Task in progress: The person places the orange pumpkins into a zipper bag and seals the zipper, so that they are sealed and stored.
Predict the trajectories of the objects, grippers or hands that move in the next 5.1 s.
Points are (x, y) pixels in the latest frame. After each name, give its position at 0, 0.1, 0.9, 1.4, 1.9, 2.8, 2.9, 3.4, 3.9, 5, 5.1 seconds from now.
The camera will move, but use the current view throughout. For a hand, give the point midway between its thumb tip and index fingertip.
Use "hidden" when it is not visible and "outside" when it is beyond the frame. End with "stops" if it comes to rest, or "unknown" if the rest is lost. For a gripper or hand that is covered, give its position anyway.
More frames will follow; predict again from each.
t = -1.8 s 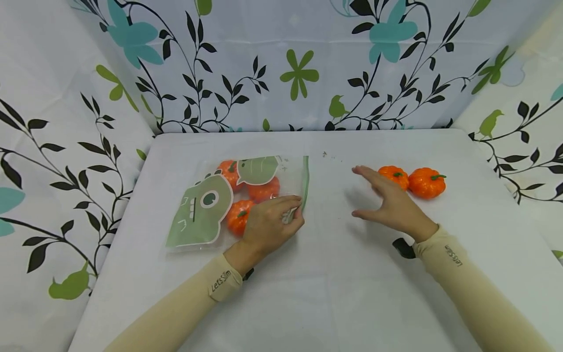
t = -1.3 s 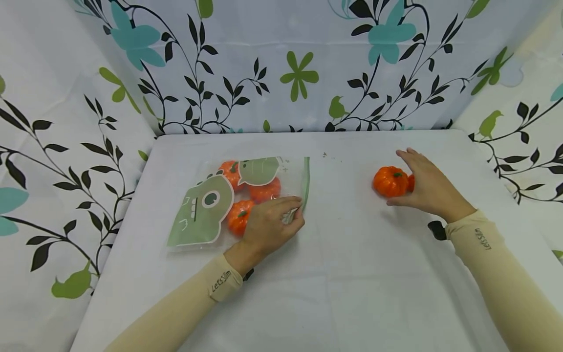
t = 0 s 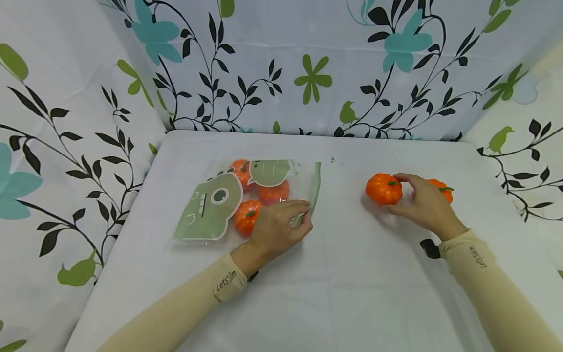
small orange pumpkin: (384, 189) (376, 190) (313, 200) (297, 198) (285, 199) (285, 202) (283, 202) (277, 204) stops
right hand: (383, 192) (376, 192) (311, 202) (298, 203) (289, 202) (301, 210) (299, 210) (302, 216) (360, 196) (429, 184) (432, 185)

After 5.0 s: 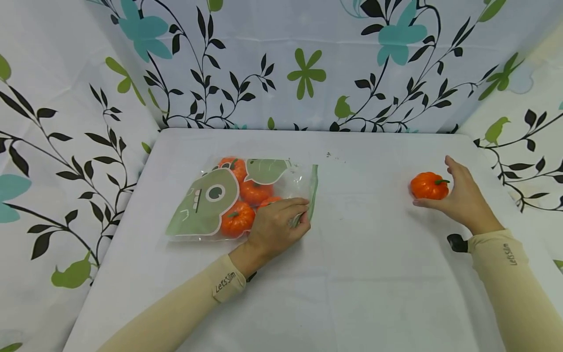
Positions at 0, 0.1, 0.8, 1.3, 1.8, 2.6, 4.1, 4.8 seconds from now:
small orange pumpkin: (428, 187) (428, 187) (428, 187) (423, 187) (383, 188) (320, 200) (285, 186) (289, 178)
right hand: (425, 178) (427, 180) (426, 186) (421, 185) (381, 187) (316, 200) (302, 188) (298, 191)

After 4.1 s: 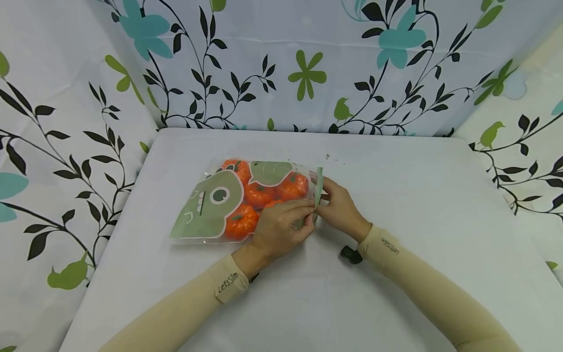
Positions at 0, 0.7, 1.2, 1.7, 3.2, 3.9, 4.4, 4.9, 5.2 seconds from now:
left hand: (308, 212) (304, 200) (306, 188) (311, 196) (306, 244) (304, 241) (304, 241) (306, 244) (308, 245)
right hand: (302, 189) (298, 192) (296, 191) (307, 191) (314, 238) (310, 239) (310, 234) (311, 224) (311, 215)

